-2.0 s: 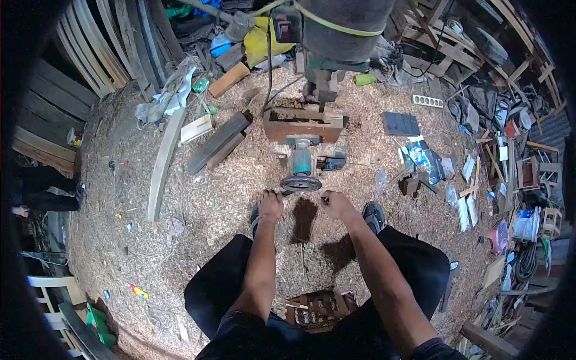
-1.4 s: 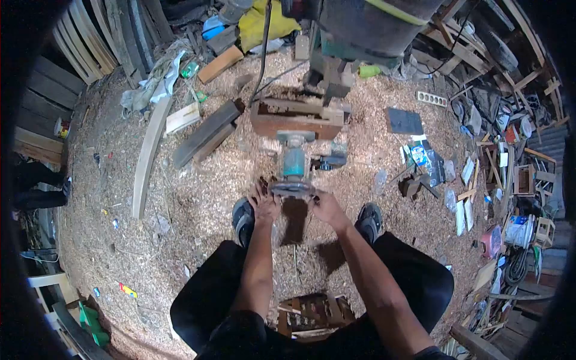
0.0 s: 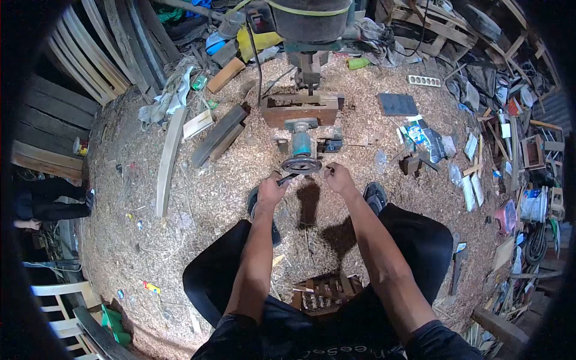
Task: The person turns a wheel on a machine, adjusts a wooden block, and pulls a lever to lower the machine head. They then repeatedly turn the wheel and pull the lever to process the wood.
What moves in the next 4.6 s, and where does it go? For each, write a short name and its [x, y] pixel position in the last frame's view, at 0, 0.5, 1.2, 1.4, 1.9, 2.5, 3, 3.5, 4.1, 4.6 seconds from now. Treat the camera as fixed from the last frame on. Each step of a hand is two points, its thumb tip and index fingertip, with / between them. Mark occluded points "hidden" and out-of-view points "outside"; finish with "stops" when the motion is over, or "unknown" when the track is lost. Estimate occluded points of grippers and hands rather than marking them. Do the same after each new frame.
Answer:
black metal handwheel: [301, 166] [312, 165] [309, 164] [309, 161] [314, 162] [316, 163] [315, 163] [318, 163] [310, 165] [313, 164]
short lever with black ball knob: [283, 181] [316, 183] stops
left hand: [287, 181]/[279, 180] [323, 184]/[313, 176] [295, 146]/[299, 155] [299, 147]/[301, 154] [303, 146]/[306, 157] [306, 144]/[304, 150] [305, 147]/[303, 158] [319, 144]/[315, 149] [332, 136]/[332, 120] [283, 150]/[287, 151]
right hand: [326, 170]/[327, 168] [333, 160]/[332, 166] [316, 147]/[320, 151] [311, 151]/[318, 157] [323, 151]/[323, 159] [329, 153]/[324, 162] [328, 158]/[323, 163] [331, 155]/[320, 160] [344, 163]/[346, 161] [339, 155]/[347, 153]

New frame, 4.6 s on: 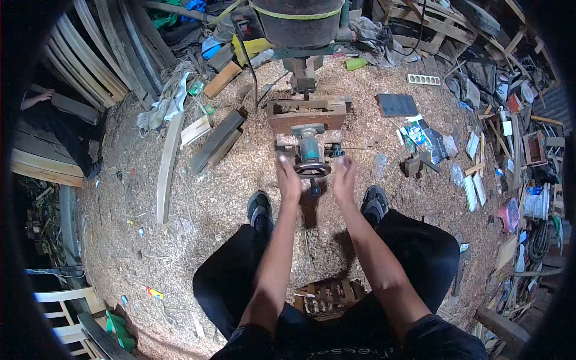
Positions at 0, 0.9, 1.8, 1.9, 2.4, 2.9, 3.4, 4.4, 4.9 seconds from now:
slotted brown wooden block: [307, 116] [307, 116] [284, 118] [283, 118] [280, 119] [284, 117] stops
left hand: [280, 157]/[284, 157] [281, 144]/[280, 138] [243, 120]/[244, 119] [243, 119]/[238, 122] [245, 123]/[236, 121] [254, 126]/[245, 116] [264, 127]/[245, 116] [285, 176]/[283, 165] [290, 241]/[287, 225]
right hand: [337, 161]/[345, 159] [338, 169]/[345, 163] [314, 123]/[322, 108] [313, 122]/[320, 108] [312, 124]/[318, 108] [318, 119]/[322, 109] [321, 118]/[325, 108] [342, 161]/[341, 153] [364, 220]/[361, 205]

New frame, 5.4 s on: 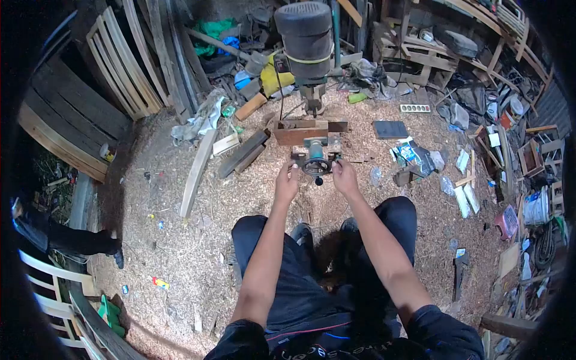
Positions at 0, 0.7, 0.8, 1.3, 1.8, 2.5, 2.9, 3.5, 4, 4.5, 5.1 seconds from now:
left hand: [295, 167]/[294, 162] [303, 162]/[297, 156] [291, 166]/[286, 166] [299, 165]/[293, 165] [306, 167]/[297, 160] [308, 147]/[306, 147] [297, 156]/[297, 152] [302, 152]/[300, 149] [301, 149]/[302, 144] [310, 144]/[306, 142] [302, 154]/[305, 147]
right hand: [334, 165]/[337, 161] [327, 156]/[328, 155] [338, 147]/[338, 145] [333, 155]/[331, 151] [332, 157]/[333, 155] [333, 156]/[323, 161] [325, 143]/[323, 147] [334, 143]/[327, 140] [322, 143]/[323, 138] [334, 145]/[328, 141] [333, 138]/[328, 137]

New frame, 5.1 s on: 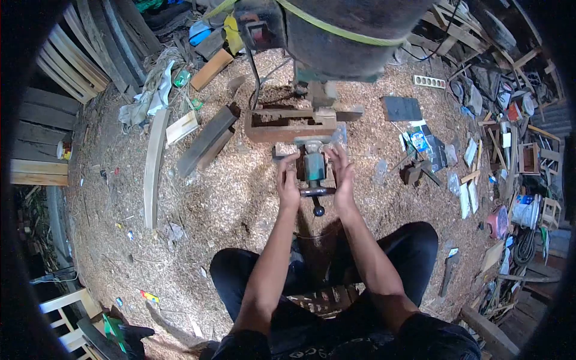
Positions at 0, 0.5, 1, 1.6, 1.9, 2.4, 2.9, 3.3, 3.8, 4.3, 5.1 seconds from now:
long green lever with black grip: hidden hidden hidden hidden hidden hidden hidden outside outside hidden [538, 86]
grey machine motor head: [347, 36] [347, 36] [347, 36] [347, 36] [347, 36] [347, 36] [347, 36] [347, 36] [347, 36] outside outside
left hand: [293, 171]/[298, 157] [309, 170]/[304, 157] [298, 172]/[300, 160] [265, 112]/[217, 72] [237, 59]/[214, 19] unknown
right hand: [352, 166]/[336, 145] [346, 168]/[336, 147] [329, 168]/[333, 148] [369, 174]/[398, 133] [391, 129]/[420, 91] [498, 89]/[497, 57] unknown

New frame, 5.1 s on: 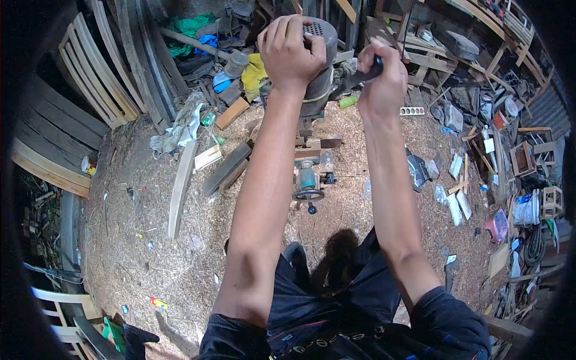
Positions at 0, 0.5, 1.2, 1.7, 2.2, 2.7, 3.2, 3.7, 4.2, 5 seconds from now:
long green lever with black grip: [360, 77] [358, 121] [356, 133] [342, 49] [335, 7] [336, 55] stops
left hand: [309, 32]/[309, 21] [308, 36]/[308, 27] [308, 40]/[308, 31] [308, 27]/[307, 18] [307, 18]/[306, 5] [304, 16]/[303, 4] [297, 190]/[297, 182] stops
right hand: [380, 40]/[368, 55] [378, 130]/[371, 141] [388, 141]/[366, 163] outside outside [331, 15]/[338, 10] [312, 207]/[329, 183] [309, 214]/[324, 185] [310, 208]/[322, 186] [312, 213]/[324, 190]

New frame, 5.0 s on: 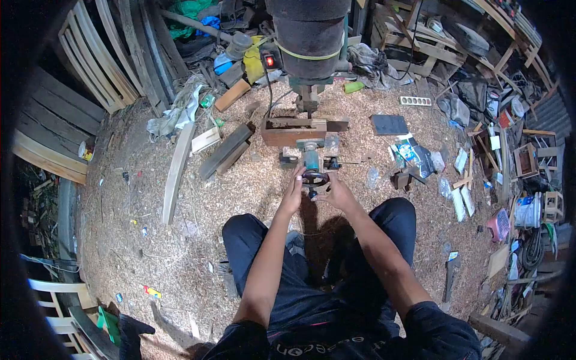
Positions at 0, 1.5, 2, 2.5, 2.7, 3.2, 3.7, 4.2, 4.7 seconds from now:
long green lever with black grip: [347, 32] [347, 32] [347, 32] [347, 32] [347, 32] [347, 32] [347, 32] [347, 32] outside
left hand: [298, 175]/[304, 167] [301, 194]/[295, 169] [299, 196]/[294, 170] [299, 190]/[293, 170] [300, 178]/[297, 171] [295, 165]/[299, 175] [296, 173]/[294, 171] [284, 55]/[274, 40] outside
right hand: [314, 199]/[328, 175] [314, 198]/[321, 169] [310, 197]/[319, 172] [311, 190]/[318, 174] [317, 172]/[317, 174] [319, 166]/[316, 175] [325, 169]/[319, 175] [365, 41]/[366, 38] outside

